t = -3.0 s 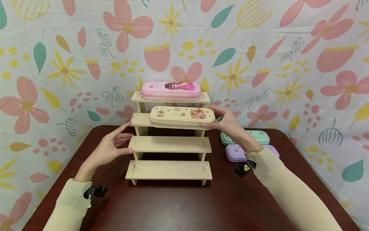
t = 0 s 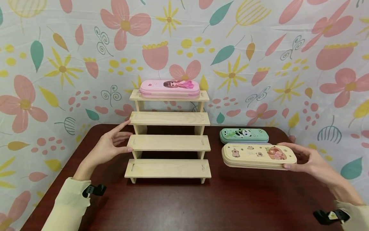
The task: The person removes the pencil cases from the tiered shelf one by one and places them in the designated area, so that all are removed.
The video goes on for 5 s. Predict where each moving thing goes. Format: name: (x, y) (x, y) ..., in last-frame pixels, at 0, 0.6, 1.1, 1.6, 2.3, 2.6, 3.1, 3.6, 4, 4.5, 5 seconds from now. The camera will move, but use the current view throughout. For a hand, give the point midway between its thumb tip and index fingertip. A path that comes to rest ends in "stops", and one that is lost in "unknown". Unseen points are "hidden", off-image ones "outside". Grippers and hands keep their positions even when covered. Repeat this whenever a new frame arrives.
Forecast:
cream pencil case with bear pictures: (259, 155) (261, 167) (260, 168) (259, 168) (259, 167) stops
right hand: (286, 154) (288, 165) (285, 166) (284, 166) (282, 165) (281, 165) (281, 165) (282, 165) (290, 160) (281, 145) (258, 132)

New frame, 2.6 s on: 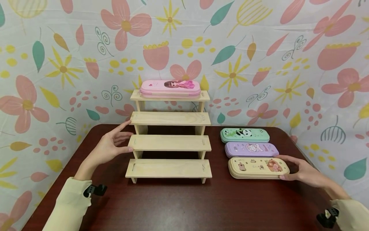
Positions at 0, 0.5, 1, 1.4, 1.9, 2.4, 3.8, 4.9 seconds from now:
right hand: (282, 166) (282, 165) (283, 165) (291, 160) (282, 146) (259, 133) (202, 90) (196, 89)

